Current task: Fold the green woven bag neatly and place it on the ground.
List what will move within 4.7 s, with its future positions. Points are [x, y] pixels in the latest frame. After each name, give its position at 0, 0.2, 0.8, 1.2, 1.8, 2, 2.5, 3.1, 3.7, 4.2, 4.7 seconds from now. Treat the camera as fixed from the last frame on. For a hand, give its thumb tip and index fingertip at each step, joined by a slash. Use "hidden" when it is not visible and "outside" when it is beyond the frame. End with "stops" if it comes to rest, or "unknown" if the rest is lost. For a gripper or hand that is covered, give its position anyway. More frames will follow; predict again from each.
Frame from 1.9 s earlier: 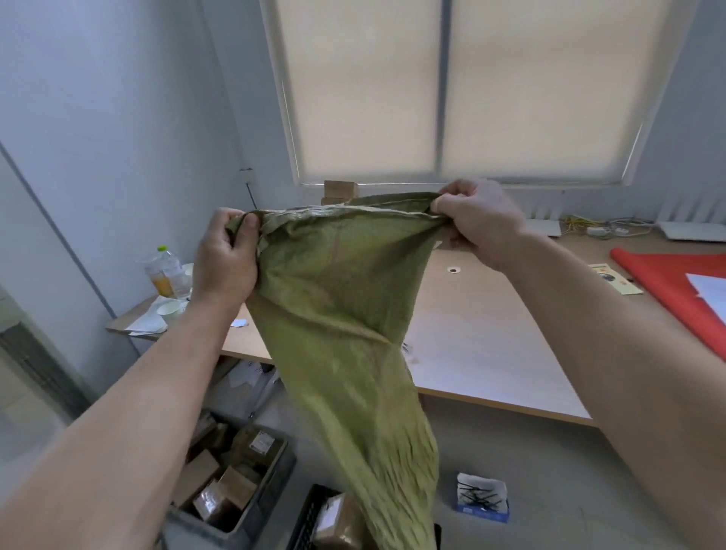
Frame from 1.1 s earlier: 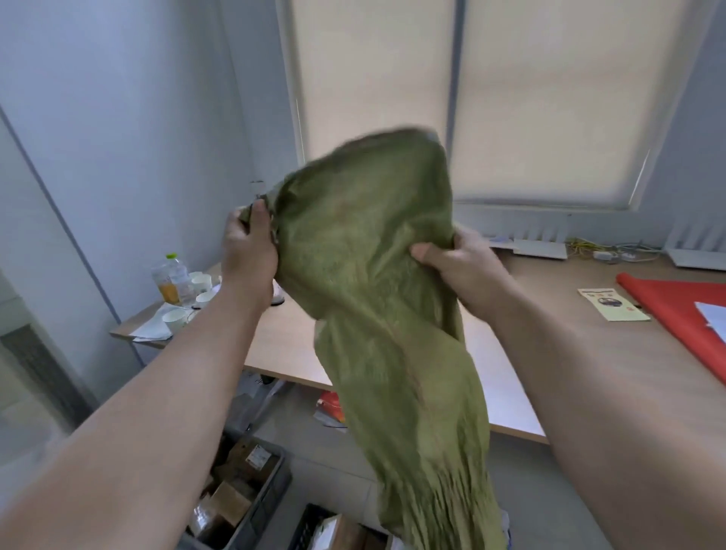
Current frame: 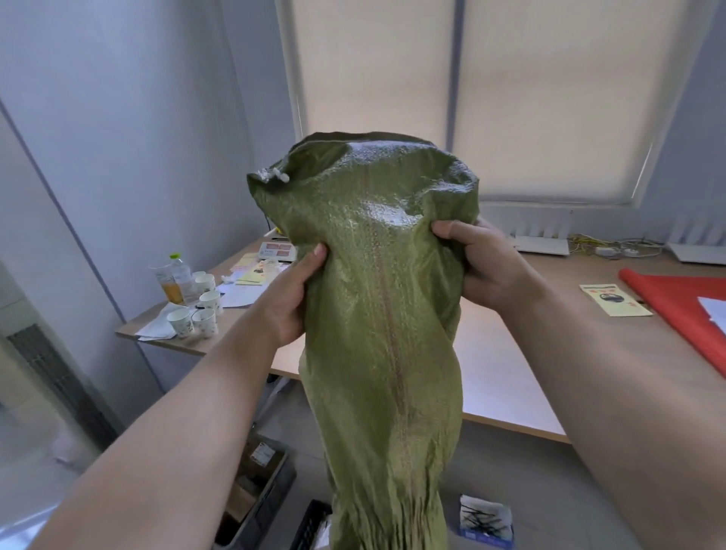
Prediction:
green woven bag: [380, 329] [387, 331] [353, 360] [368, 385] [374, 354] [378, 358] [361, 372] [379, 372] [378, 347] [373, 378] [364, 387]
left hand: [329, 246]/[347, 253] [322, 239]/[321, 234] [290, 246]/[296, 223] [321, 327]/[323, 312] [290, 254]/[288, 253] [305, 259]/[301, 261] [280, 296]/[266, 287] [317, 284]/[286, 252] [302, 286]/[306, 274] [298, 277]/[309, 282] [294, 283]/[288, 298]
right hand: [428, 233]/[418, 214] [453, 225]/[447, 210] [407, 308]/[399, 235] [423, 287]/[424, 281] [418, 291]/[417, 275] [431, 282]/[430, 272] [423, 299]/[442, 238] [425, 278]/[427, 263] [428, 290]/[459, 234] [435, 278]/[430, 265] [415, 302]/[423, 285]

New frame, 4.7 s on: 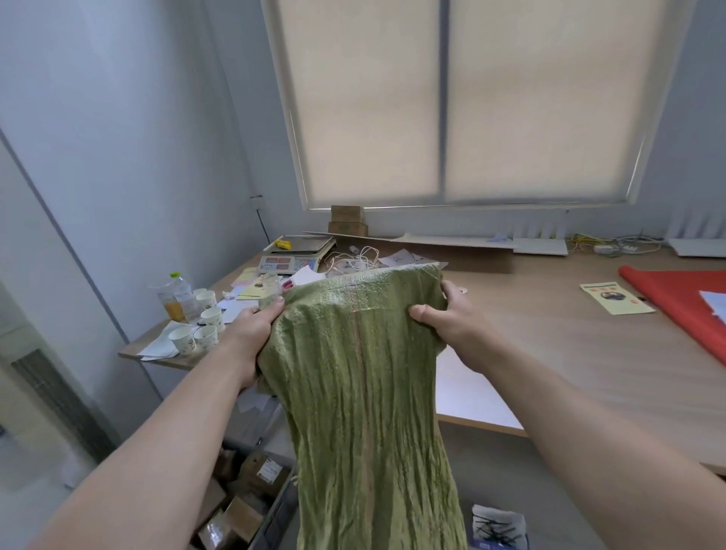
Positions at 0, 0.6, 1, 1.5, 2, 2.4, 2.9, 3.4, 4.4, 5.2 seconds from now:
green woven bag: [363, 397] [374, 402] [345, 415] [373, 408] [364, 408] [353, 405] [373, 394] [350, 396] [351, 408] [361, 361]
left hand: [289, 296]/[285, 311] [302, 318]/[288, 288] [295, 316]/[274, 292] [321, 329]/[298, 276] [296, 304]/[295, 302] [293, 296]/[292, 302] [316, 333]/[288, 292] [284, 310]/[271, 297] [292, 331]/[297, 324] [290, 308]/[273, 278]
right hand: [410, 309]/[417, 292] [415, 307]/[438, 251] [416, 347]/[403, 314] [429, 298]/[421, 280] [430, 294]/[428, 271] [404, 332]/[417, 275] [426, 297]/[445, 273] [401, 361]/[391, 284] [412, 342]/[406, 289] [435, 277]/[422, 283]

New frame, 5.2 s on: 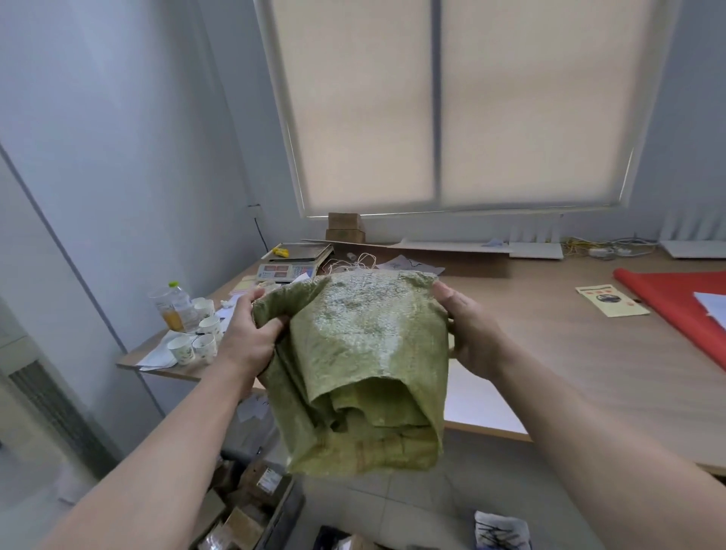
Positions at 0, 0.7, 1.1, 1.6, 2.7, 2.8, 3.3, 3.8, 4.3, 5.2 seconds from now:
green woven bag: [357, 369] [371, 344] [336, 335] [358, 377] outside outside outside outside outside outside
left hand: [286, 316]/[270, 287] [302, 356]/[304, 295] [266, 309]/[284, 311] [308, 379]/[312, 346] [380, 548]/[381, 501] outside/[409, 543] outside outside outside outside
right hand: [428, 284]/[416, 290] [427, 311]/[423, 304] [419, 361]/[409, 314] [455, 337]/[434, 325] [596, 545]/[579, 538] outside outside outside outside outside

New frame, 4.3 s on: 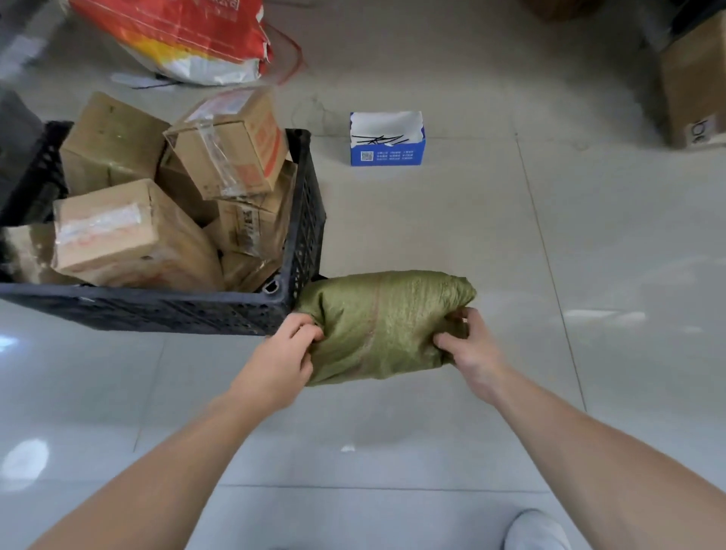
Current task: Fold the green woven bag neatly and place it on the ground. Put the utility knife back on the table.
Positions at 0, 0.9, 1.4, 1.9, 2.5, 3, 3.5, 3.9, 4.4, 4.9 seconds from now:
green woven bag: [383, 323] [357, 376] [374, 370] [374, 370] [374, 370] [374, 370] [374, 370] [374, 370] hidden hidden
green utility knife: [346, 291] [346, 291] [346, 291] [340, 297] [368, 271] [497, 40] hidden hidden outside outside
left hand: [304, 357]/[317, 338] [305, 385]/[292, 387] [337, 329]/[334, 313] [337, 282]/[333, 281] [341, 268]/[348, 267] unknown
right hand: [433, 341]/[444, 318] [439, 343]/[430, 351] [391, 291]/[391, 286] [361, 295]/[363, 285] [376, 268]/[379, 264] unknown

